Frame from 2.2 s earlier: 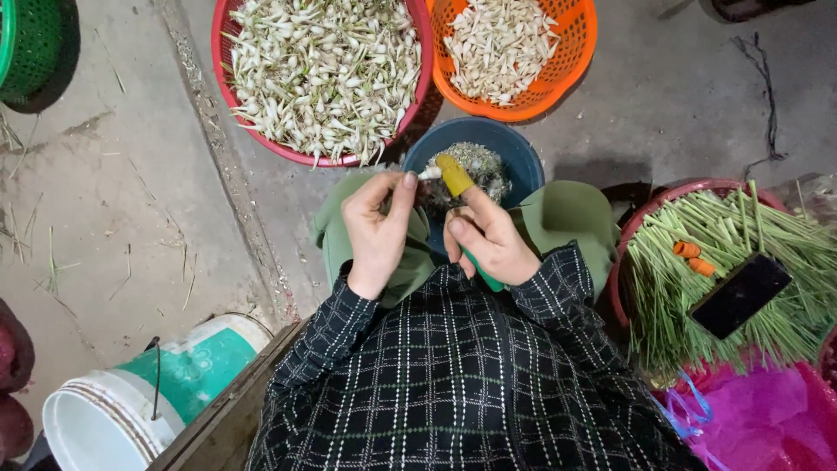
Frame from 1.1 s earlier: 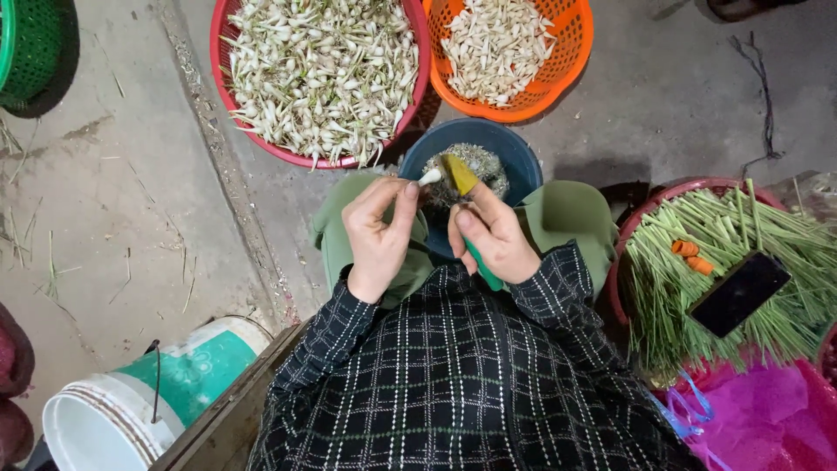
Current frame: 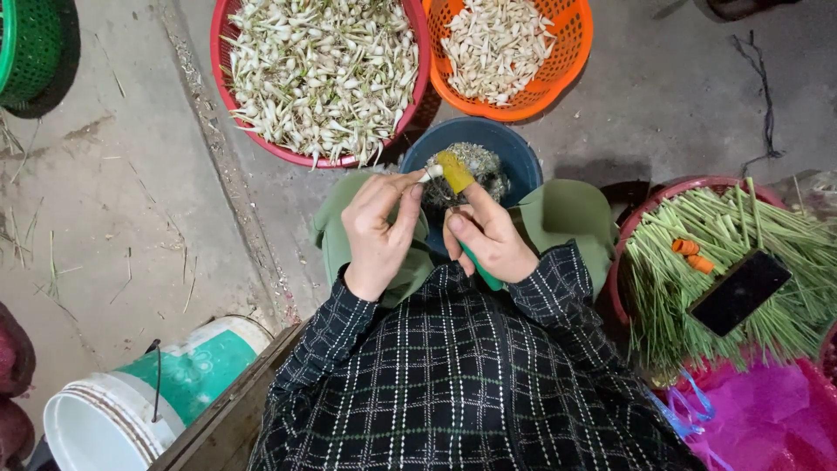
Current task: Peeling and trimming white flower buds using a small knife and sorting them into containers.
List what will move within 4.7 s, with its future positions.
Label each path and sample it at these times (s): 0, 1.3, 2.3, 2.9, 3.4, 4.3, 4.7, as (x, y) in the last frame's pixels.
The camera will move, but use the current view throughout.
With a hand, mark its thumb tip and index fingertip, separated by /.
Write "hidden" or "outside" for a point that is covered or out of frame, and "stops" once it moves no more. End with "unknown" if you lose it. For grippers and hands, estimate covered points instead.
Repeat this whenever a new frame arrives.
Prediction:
small knife with green handle: (456, 218) (514, 147) (446, 178) (447, 194) (449, 199) (447, 212) (449, 212)
white flower bud: (432, 173) (494, 92) hidden hidden hidden hidden hidden
white flower bud: hidden hidden (326, 85) (407, 164) (409, 167) (406, 170) (411, 174)
left hand: (416, 184)/(426, 178) (500, 117)/(510, 73) (324, 98)/(329, 77) (410, 174)/(403, 153) (410, 175)/(404, 157) (395, 168)/(399, 169) (395, 170)/(402, 175)
right hand: (456, 216)/(440, 174) (513, 146)/(516, 114) (443, 177)/(430, 133) (451, 199)/(434, 149) (450, 201)/(434, 155) (448, 216)/(436, 163) (451, 215)/(436, 170)

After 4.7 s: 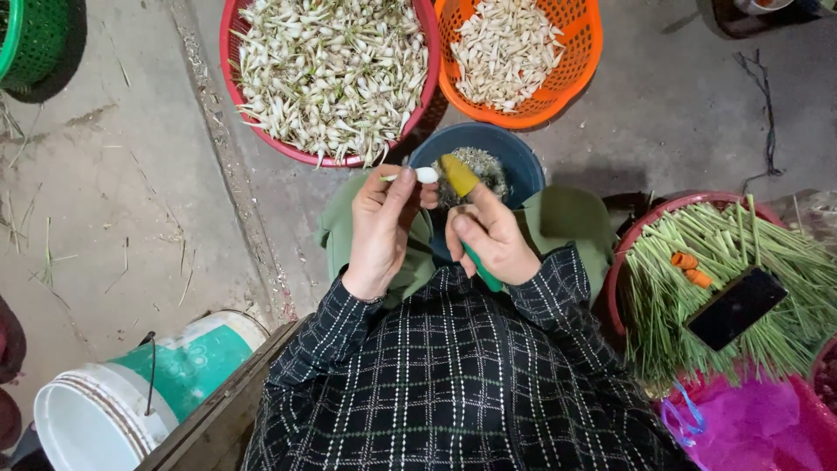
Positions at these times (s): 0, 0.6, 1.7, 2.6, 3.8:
small knife with green handle: (458, 215) (460, 214) (504, 171) (494, 177) (477, 178)
left hand: (406, 170)/(412, 175) (430, 169)/(430, 157) (370, 99)/(363, 89) (416, 158)/(423, 125) (355, 76)/(365, 79)
right hand: (459, 218)/(447, 172) (459, 214)/(447, 173) (502, 173)/(507, 180) (497, 176)/(500, 130) (477, 177)/(471, 151)

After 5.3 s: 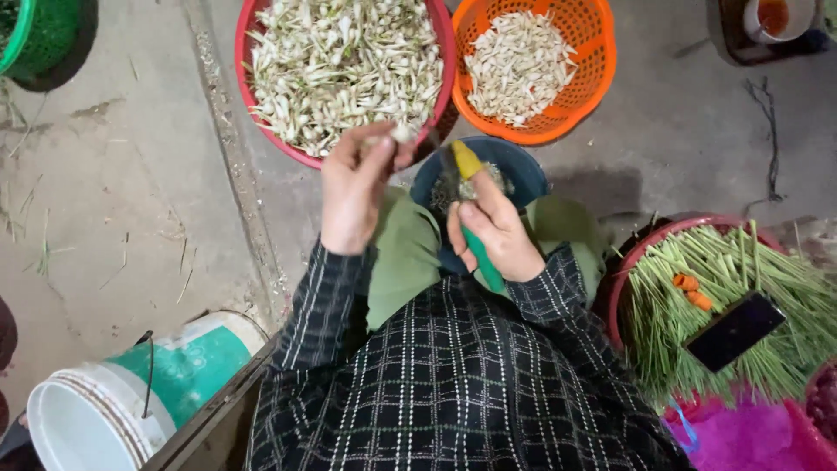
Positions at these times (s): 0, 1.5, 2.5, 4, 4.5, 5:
small bunch of white flower buds: (399, 135) (441, 184) (438, 174) (444, 170) (445, 169) (447, 175)
left hand: (386, 141)/(387, 122) (435, 186)/(434, 172) (420, 181)/(416, 160) (420, 186)/(419, 174) stops
right hand: (465, 204)/(458, 157) (467, 211)/(460, 171) (461, 226)/(455, 175) (459, 223)/(460, 173) (461, 221)/(464, 165) (464, 220)/(460, 172)

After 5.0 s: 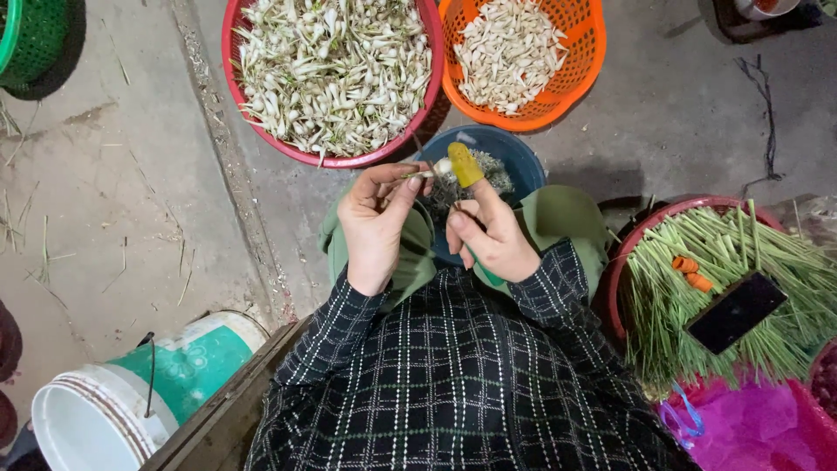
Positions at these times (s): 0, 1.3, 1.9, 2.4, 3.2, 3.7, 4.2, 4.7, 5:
small knife with green handle: (456, 209) (449, 206) (488, 204) (455, 214) (464, 195) (448, 209) (466, 217) (462, 209) (448, 210)
left hand: (417, 178)/(411, 166) (416, 182)/(410, 176) (415, 179)/(407, 175) (418, 182)/(412, 178) (426, 184)/(418, 178) (413, 181)/(408, 177) (412, 183)/(412, 185) (418, 177)/(413, 167) (426, 183)/(418, 177)
right hand: (456, 214)/(450, 165) (450, 215)/(446, 170) (490, 183)/(486, 149) (459, 209)/(444, 176) (463, 200)/(455, 193) (447, 217)/(442, 199) (464, 208)/(459, 157) (463, 208)/(450, 160) (451, 220)/(443, 175)

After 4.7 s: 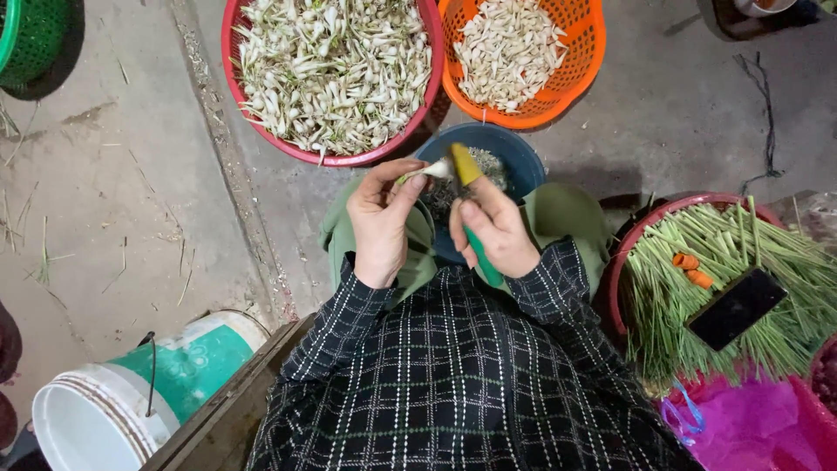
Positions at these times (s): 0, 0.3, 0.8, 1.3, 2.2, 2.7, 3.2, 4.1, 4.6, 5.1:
small knife with green handle: (463, 207) (449, 208) (450, 212) (459, 201) (473, 198) (456, 200) (470, 204) (455, 184) (459, 194) (449, 217)
white flower bud: hidden hidden hidden hidden hidden hidden hidden hidden (390, 95) (419, 188)
left hand: (418, 174)/(414, 164) (427, 181)/(418, 175) (421, 179)/(418, 164) (440, 173)/(445, 170) (304, 79)/(310, 66) (329, 80)/(312, 64) (477, 126)/(483, 120) (338, 27)/(340, 26) (394, 105)/(386, 83) (417, 193)/(418, 175)
right hand: (464, 205)/(451, 157) (451, 218)/(444, 172) (454, 221)/(445, 175) (461, 210)/(461, 164) (470, 206)/(462, 172) (450, 208)/(439, 171) (471, 213)/(459, 189) (453, 191)/(448, 156) (461, 193)/(450, 155) (451, 230)/(440, 184)

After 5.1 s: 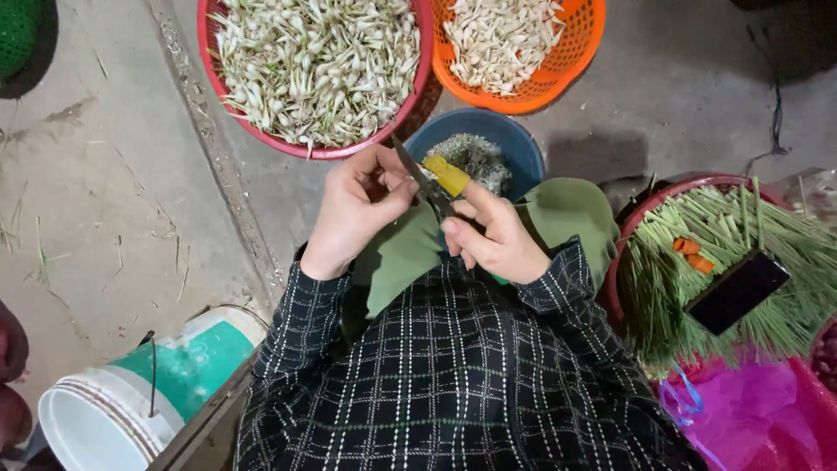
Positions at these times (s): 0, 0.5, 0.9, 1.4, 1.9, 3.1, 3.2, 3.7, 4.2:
small knife with green handle: (445, 209) (442, 212) (465, 218) (457, 227) (455, 222) (473, 195) (464, 197) (464, 215) (452, 221)
white flower bud: hidden hidden hidden hidden hidden hidden hidden (322, 49) (415, 171)
left hand: (411, 185)/(410, 167) (407, 195)/(410, 184) (427, 193)/(419, 169) (427, 199)/(415, 168) (423, 186)/(418, 171) (308, 57)/(310, 44) (308, 58)/(312, 45) (339, 67)/(314, 21) (416, 181)/(410, 161)
right hand: (447, 223)/(434, 175) (443, 227)/(434, 177) (467, 207)/(453, 164) (455, 227)/(436, 175) (459, 221)/(437, 174) (475, 198)/(472, 156) (464, 199)/(460, 152) (458, 206)/(449, 156) (450, 218)/(435, 174)

